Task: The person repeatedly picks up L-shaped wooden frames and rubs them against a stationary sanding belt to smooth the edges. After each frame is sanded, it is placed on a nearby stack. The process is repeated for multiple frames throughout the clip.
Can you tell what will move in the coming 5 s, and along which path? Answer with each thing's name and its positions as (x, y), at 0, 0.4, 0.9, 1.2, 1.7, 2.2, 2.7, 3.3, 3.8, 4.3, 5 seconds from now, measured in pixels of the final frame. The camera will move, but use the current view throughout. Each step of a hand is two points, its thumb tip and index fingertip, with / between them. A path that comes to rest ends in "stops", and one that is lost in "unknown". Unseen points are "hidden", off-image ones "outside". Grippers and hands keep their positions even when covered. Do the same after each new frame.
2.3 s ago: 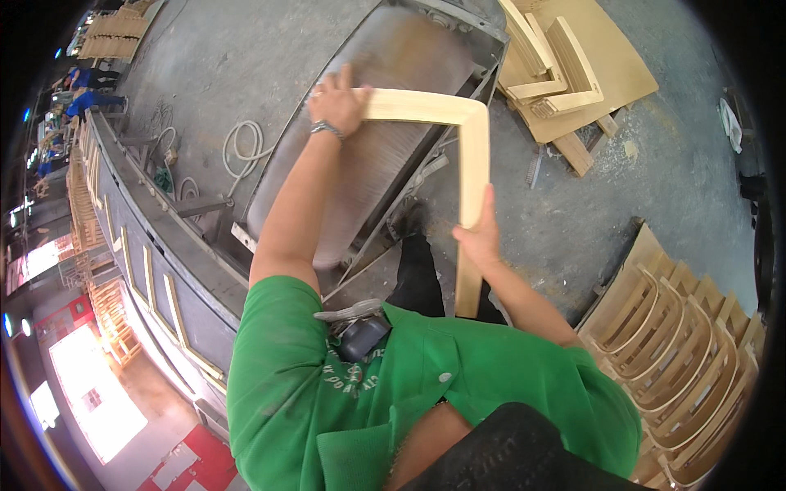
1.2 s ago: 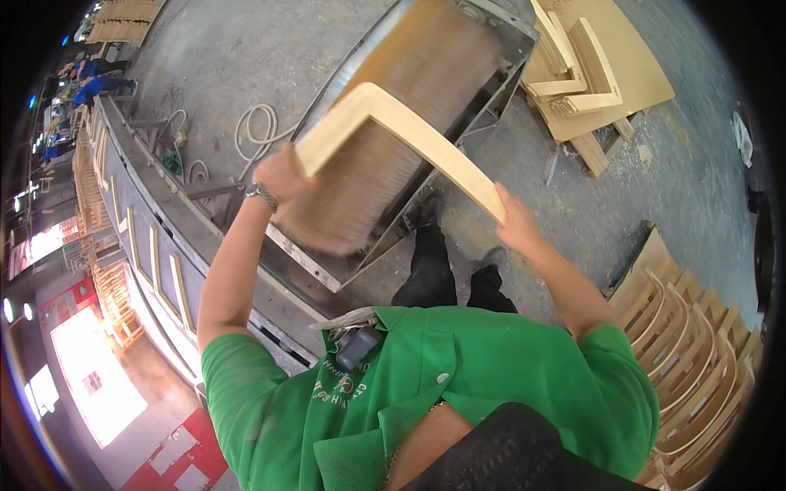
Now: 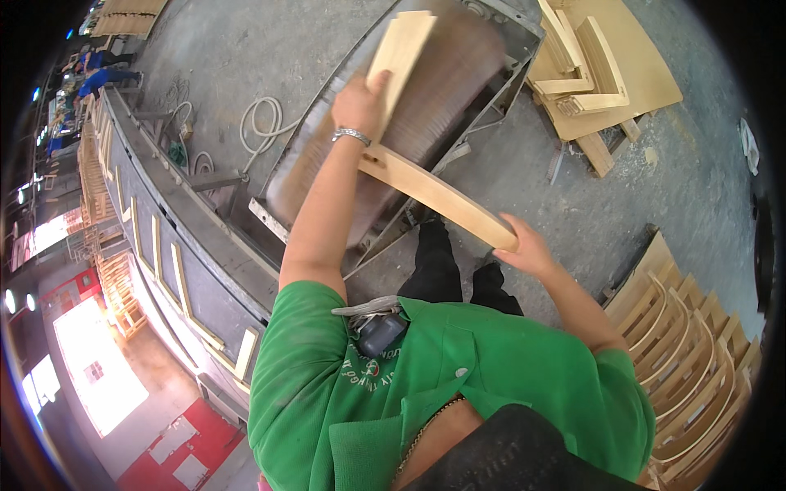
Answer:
L-shaped wooden frame: (408, 179) (257, 104) (363, 170) (282, 127) (362, 154) (494, 242) (522, 459) hidden hidden hidden hidden
L-shaped wooden frame: (615, 71) (615, 71) (615, 71) (615, 71) (615, 71) (615, 71) (615, 71) (615, 71) (615, 71) (663, 138) (576, 210)
left hand: (384, 73)/(365, 91) (218, 18)/(212, 46) (324, 91)/(318, 101) (237, 86)/(240, 90) (315, 87)/(310, 67) (492, 149)/(494, 140) (594, 258)/(591, 248) (593, 176)/(589, 158) (582, 116)/(574, 94) (600, 149)/(594, 125) (467, 112)/(433, 84)
right hand: (496, 248)/(501, 218) (373, 150)/(370, 110) (478, 215)/(465, 182) (416, 169)/(403, 142) (478, 195)/(471, 167) (524, 329)/(536, 310) (477, 434)/(470, 441) (553, 347)/(558, 345) (588, 304)/(585, 307) (627, 245)/(637, 237) (610, 166)/(598, 160)

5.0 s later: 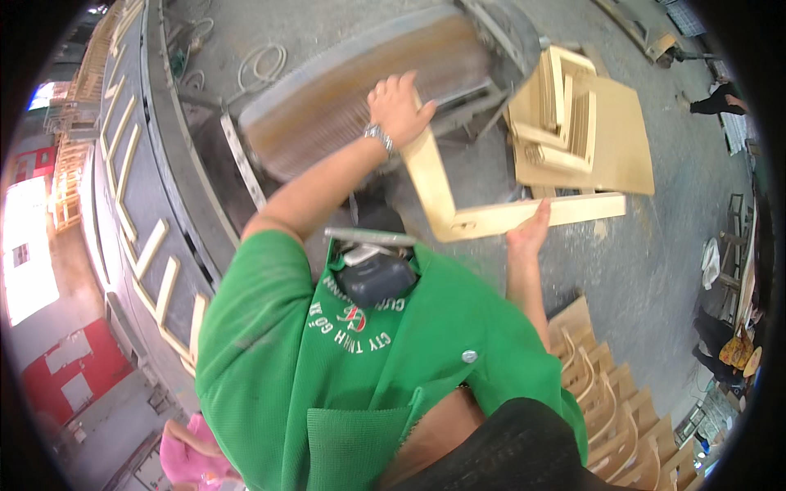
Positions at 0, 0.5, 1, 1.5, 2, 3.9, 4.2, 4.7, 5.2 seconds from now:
L-shaped wooden frame: (497, 218) (428, 111) (477, 205) (442, 128) (481, 224) (358, 71) (389, 137) (304, 1) (364, 143)
left hand: (432, 106)/(415, 75) (343, 25)/(334, 15) (386, 89)/(371, 71) (352, 22)/(337, 13) (424, 87)/(416, 77) (269, 70)/(246, 81) (233, 71)/(293, 88) unknown
right hand: (545, 199)/(537, 194) (467, 85)/(467, 92) (497, 194)/(500, 174) (417, 118)/(426, 96) (463, 250)/(492, 228) (390, 153)/(406, 119) (428, 242)/(436, 195) (359, 93)/(373, 80) (410, 226)/(425, 207)

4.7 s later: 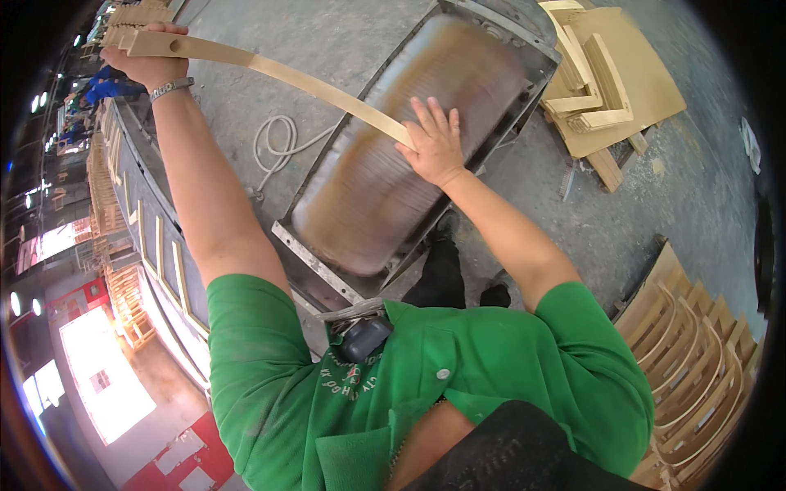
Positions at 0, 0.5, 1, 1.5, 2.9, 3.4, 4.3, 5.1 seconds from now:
L-shaped wooden frame: (295, 77) (434, 202) (301, 130) (393, 231) (542, 277) (557, 481) hidden hidden
L-shaped wooden frame: (623, 87) (623, 87) (623, 87) (623, 87) (623, 87) (623, 87) (623, 87) (663, 162)
left hand: (111, 68)/(165, 37) (404, 90)/(386, 104) (244, 35)/(236, 61) (348, 145)/(329, 147) (566, 210)/(568, 197) (595, 334)/(595, 326) (597, 146)/(588, 130) (596, 179)/(598, 163)
right hand: (406, 152)/(414, 131) (510, 266)/(517, 240) (398, 180)/(398, 137) (492, 265)/(484, 242) (507, 358)/(524, 345) (526, 468)/(519, 476) (558, 353)/(554, 350) (627, 265)/(629, 263)

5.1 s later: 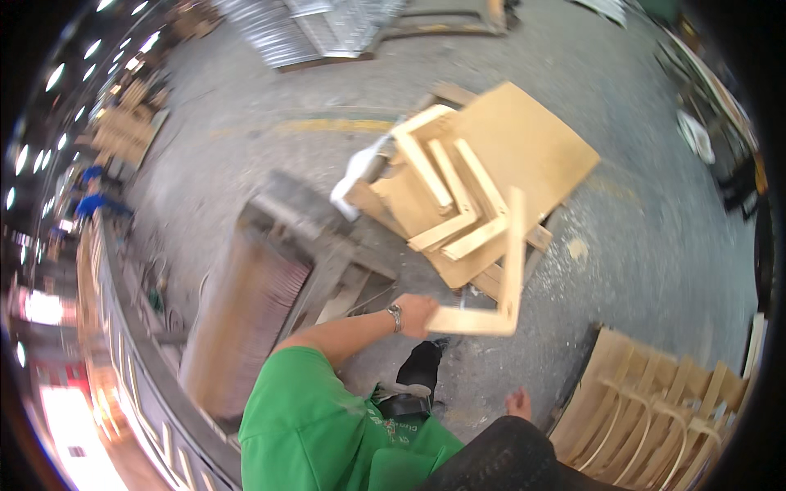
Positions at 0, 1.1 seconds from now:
L-shaped wooden frame: (512, 280) (281, 318)
left hand: (424, 330)/(430, 310) (186, 275)/(186, 271)
right hand: (508, 397)/(519, 390) (286, 286)/(300, 284)

